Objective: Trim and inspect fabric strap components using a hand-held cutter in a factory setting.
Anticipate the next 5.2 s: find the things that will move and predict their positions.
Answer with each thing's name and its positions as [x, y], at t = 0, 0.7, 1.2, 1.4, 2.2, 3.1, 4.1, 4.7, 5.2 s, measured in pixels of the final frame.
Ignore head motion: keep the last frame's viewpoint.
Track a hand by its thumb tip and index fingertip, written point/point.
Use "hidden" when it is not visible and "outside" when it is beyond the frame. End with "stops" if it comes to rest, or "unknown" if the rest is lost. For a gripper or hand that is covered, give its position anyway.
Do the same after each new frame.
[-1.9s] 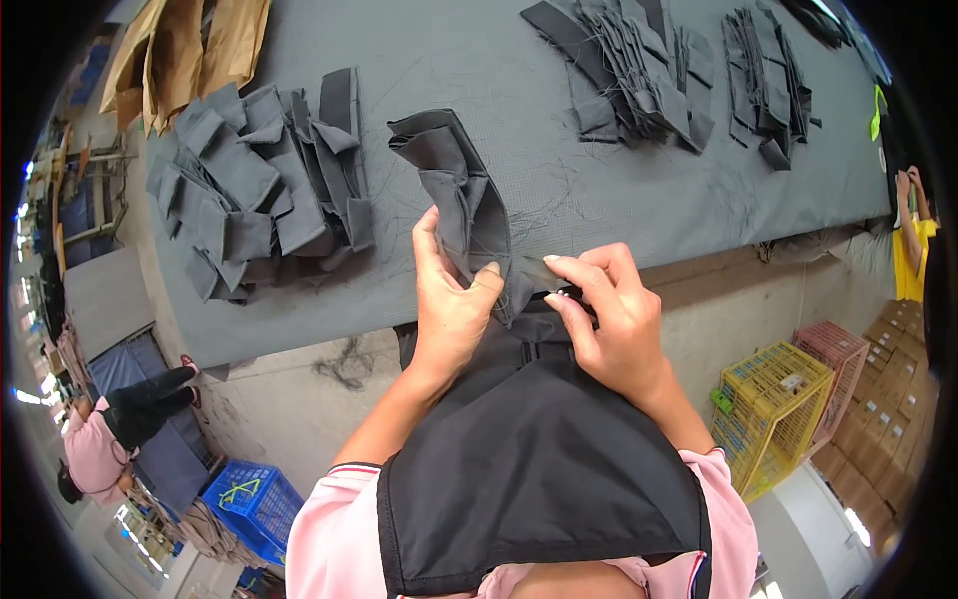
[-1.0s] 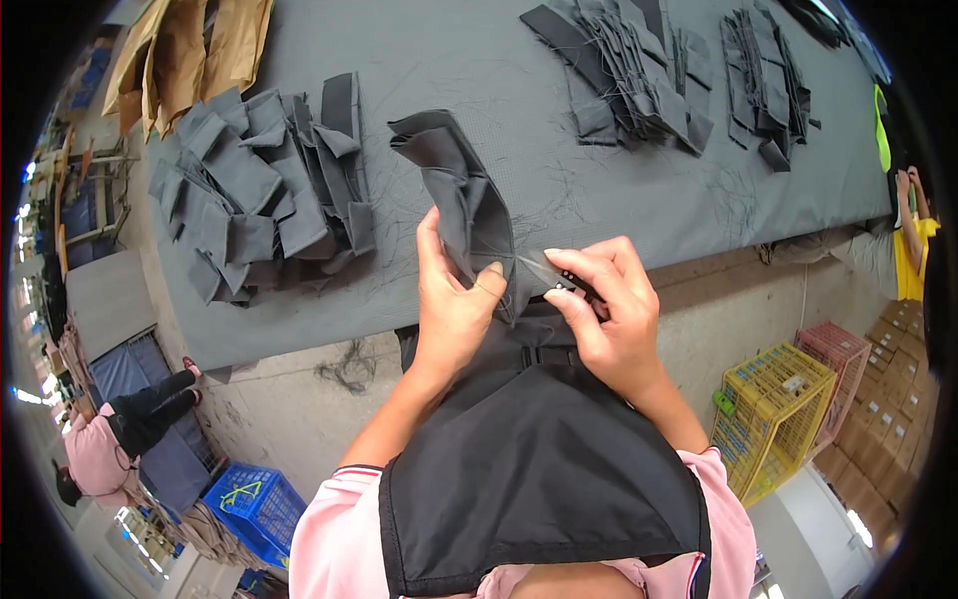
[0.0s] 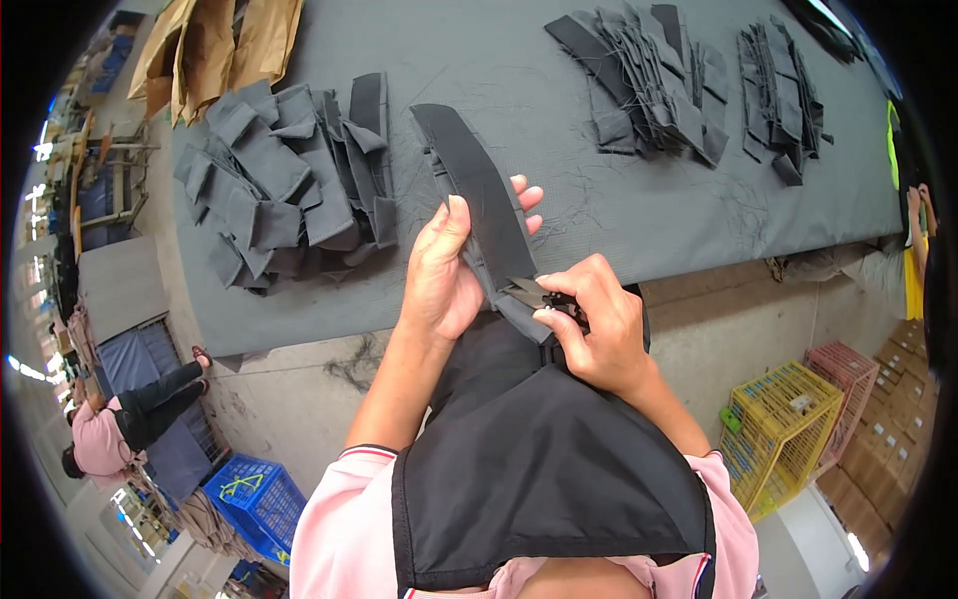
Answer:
gray fabric strap: [486, 207] [488, 214] [485, 199] [493, 197] [493, 209] [498, 227] [509, 241] [528, 247] [528, 250]
black thread snips: [551, 299] [528, 307] [551, 289] [542, 277] [534, 287] [570, 283] [566, 291] [527, 293] [544, 287]
left hand: [450, 189]/[504, 177] [448, 196]/[503, 187] [459, 207]/[507, 190] [466, 212]/[511, 191] [470, 219]/[515, 200] [466, 219]/[505, 211] [487, 239]/[513, 232] [522, 272]/[569, 249] [511, 276]/[541, 279]
right hand: [539, 312]/[551, 283] [530, 316]/[537, 295] [538, 297]/[547, 272] [535, 285]/[544, 257] [535, 289]/[544, 267] [553, 287]/[567, 261] [557, 296]/[569, 273] [529, 301]/[537, 276] [538, 297]/[540, 276]

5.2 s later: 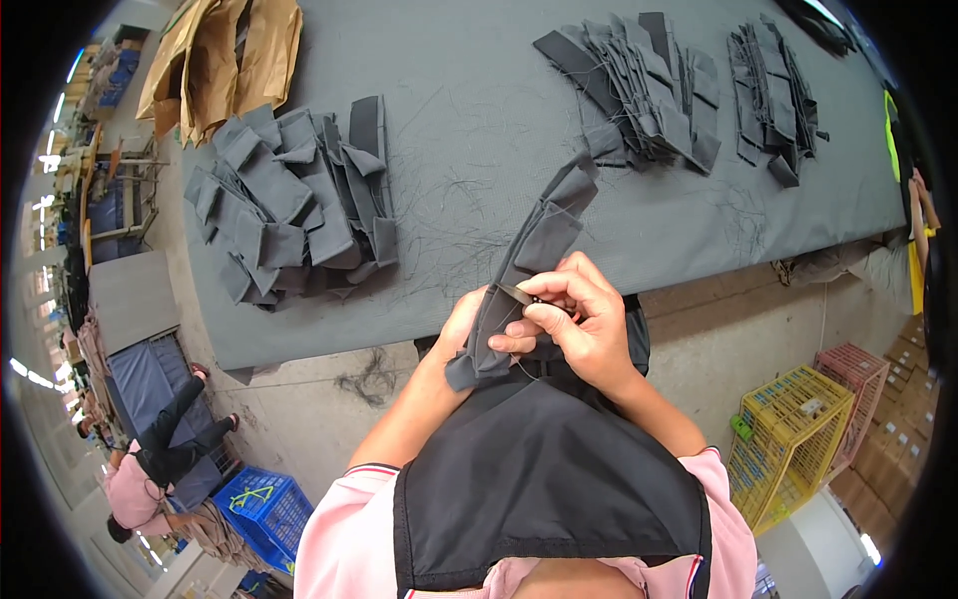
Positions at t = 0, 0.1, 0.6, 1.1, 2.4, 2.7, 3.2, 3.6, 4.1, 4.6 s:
gray fabric strap: [522, 265] [523, 264] [507, 249] [511, 264] [517, 275] [523, 277] [546, 300] stops
black thread snips: [534, 301] [540, 305] [554, 301] [580, 263] [593, 271] [554, 264] [610, 222] [600, 230] [602, 237] [600, 241]
left hand: [506, 291]/[537, 292] [500, 289]/[532, 292] [494, 258]/[517, 250] [516, 264]/[525, 260] [533, 277]/[533, 260] [542, 284]/[537, 257] [538, 261]/[561, 220] [536, 245]/[558, 206] [546, 258]/[554, 214] [542, 256]/[556, 217]
right hand: [529, 311]/[530, 290] [532, 312]/[532, 292] [520, 311]/[536, 261] [575, 275]/[587, 243] [573, 269]/[584, 250] [554, 269]/[561, 247] [576, 226]/[575, 219] [590, 237]/[601, 215] [590, 240]/[605, 220] [587, 248]/[595, 229]

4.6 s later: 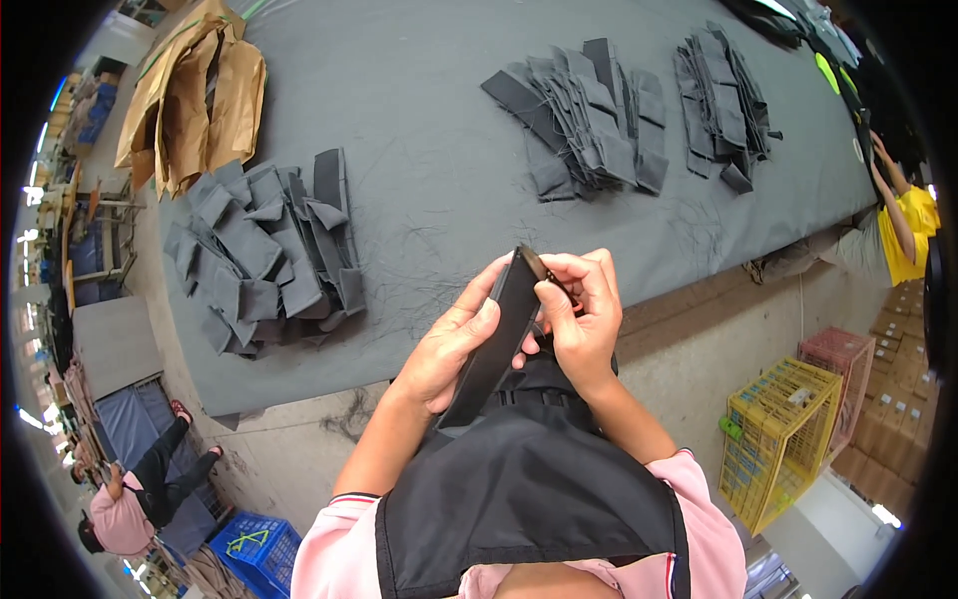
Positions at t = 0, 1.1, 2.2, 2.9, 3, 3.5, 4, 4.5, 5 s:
gray fabric strap: [498, 335] [499, 296] [481, 306] [487, 307] [488, 309] [490, 305] [492, 295] [490, 317] [496, 342]
black thread snips: [548, 277] [563, 241] [526, 298] [520, 305] [526, 303] [539, 310] [523, 342] [519, 311] [516, 325]
left hand: [492, 298]/[507, 257] [512, 346]/[472, 240] [495, 309]/[494, 280] [501, 317]/[498, 279] [503, 317]/[500, 278] [501, 316]/[497, 285] [495, 309]/[481, 288] [492, 321]/[496, 314] [499, 343]/[503, 337]
right hand: [536, 284]/[543, 266] [527, 249]/[535, 253] [514, 302]/[522, 282] [517, 309]/[521, 289] [517, 307]/[522, 286] [512, 311]/[521, 295] [515, 334]/[502, 315] [520, 315]/[519, 290] [526, 331]/[512, 308]

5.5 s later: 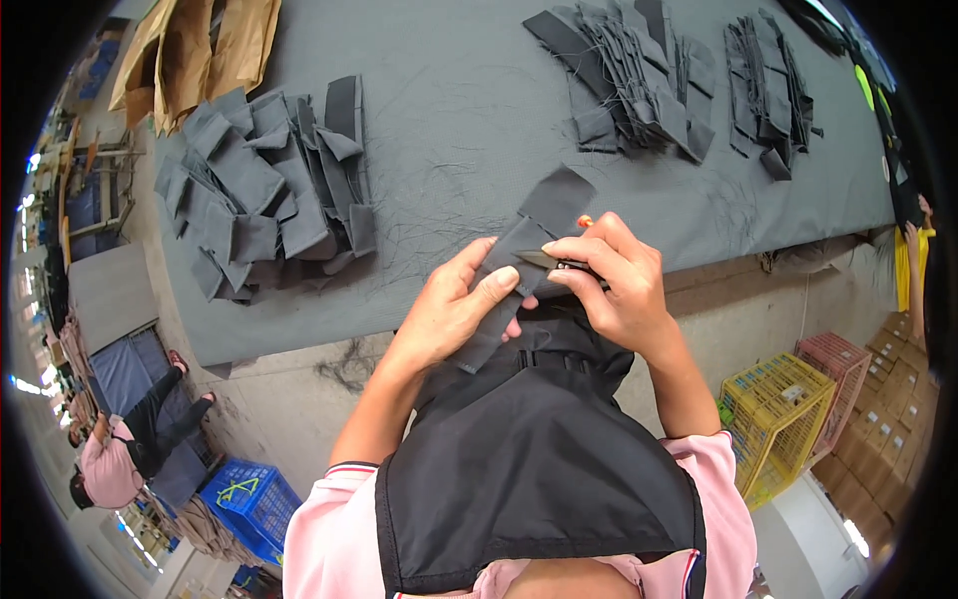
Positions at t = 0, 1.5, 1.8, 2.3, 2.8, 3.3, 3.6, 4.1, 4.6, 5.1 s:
gray fabric strap: [518, 262] [502, 250] [502, 256] [515, 263] [523, 270] [525, 266] [507, 233] [455, 208] stops
black thread snips: [555, 264] [568, 240] [574, 249] [551, 244] [553, 250] [565, 242] [588, 252] [550, 321] [522, 317] [514, 317]
left hand: [515, 270]/[519, 256] [499, 260]/[511, 244] [501, 265]/[510, 250] [514, 279]/[501, 223] [521, 291]/[505, 230] [521, 282]/[506, 228] [508, 252]/[486, 217] [435, 175]/[454, 179] stops
right hand: [558, 277]/[560, 254] [568, 251]/[579, 222] [569, 254]/[581, 233] [553, 253]/[560, 224] [564, 261]/[558, 225] [562, 250]/[563, 226] [565, 266]/[580, 235] [542, 323]/[550, 299] [518, 321]/[525, 301] [510, 324]/[518, 303]

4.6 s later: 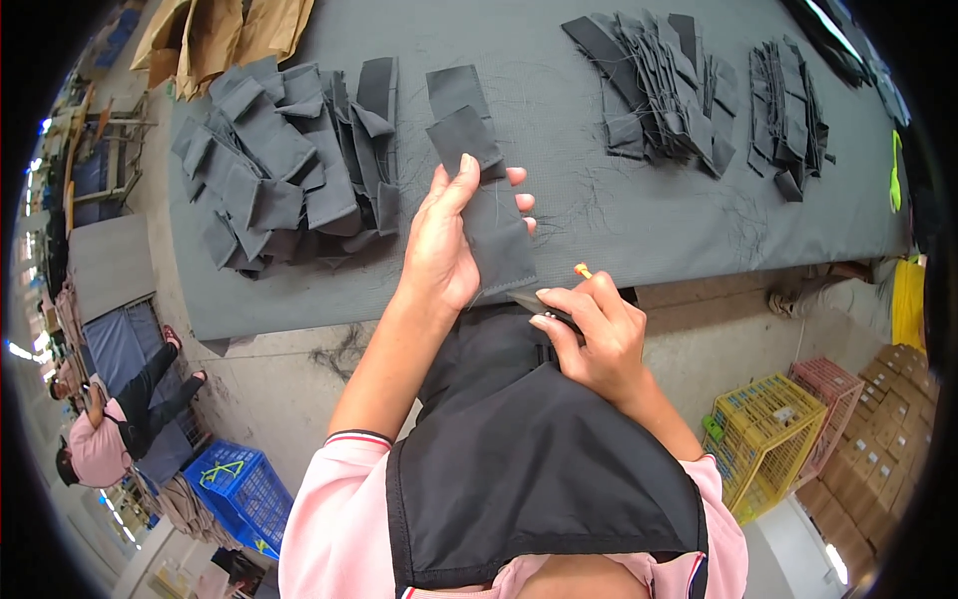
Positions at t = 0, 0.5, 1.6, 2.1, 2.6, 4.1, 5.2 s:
gray fabric strap: [482, 189] [486, 190] [489, 185] [511, 184] [504, 156] [511, 166] [505, 192]
black thread snips: [545, 310] [537, 310] [536, 306] [573, 279] [492, 313] [593, 283] [568, 268]
left hand: [469, 156]/[484, 160] [471, 155]/[488, 162] [470, 152]/[487, 158] [498, 158]/[514, 155] [488, 135]/[495, 140] [511, 139]/[505, 131] [504, 158]/[493, 140]
right hand: [539, 315]/[550, 294] [532, 317]/[543, 296] [531, 312]/[545, 289] [546, 290]/[549, 266] [509, 313]/[521, 303] [552, 284]/[575, 247] [550, 287]/[559, 257]

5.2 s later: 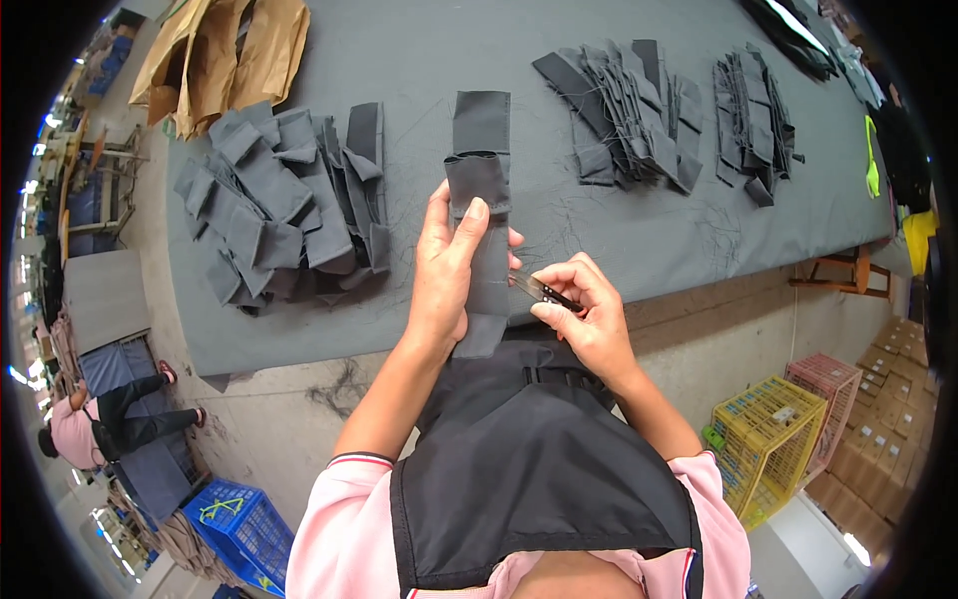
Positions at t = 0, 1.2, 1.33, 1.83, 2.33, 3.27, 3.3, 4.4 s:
gray fabric strap: [485, 228] [496, 236] [494, 237] [494, 236] [496, 239] [536, 291] [538, 292] [503, 296]
black thread snips: [548, 294] [545, 311] [546, 315] [523, 314] [553, 311] [565, 220] [557, 223] [570, 297]
left hand: [482, 197]/[472, 180] [497, 207]/[491, 187] [495, 209]/[489, 190] [494, 212]/[491, 193] [483, 212]/[497, 203] [564, 315]/[528, 280] [564, 320]/[526, 284] [520, 293]/[513, 263]
right hand: [532, 312]/[538, 284] [547, 321]/[545, 297] [548, 325]/[549, 301] [526, 323]/[531, 300] [536, 317]/[545, 290] [548, 216]/[548, 226] [538, 219]/[537, 229] [562, 304]/[570, 275]

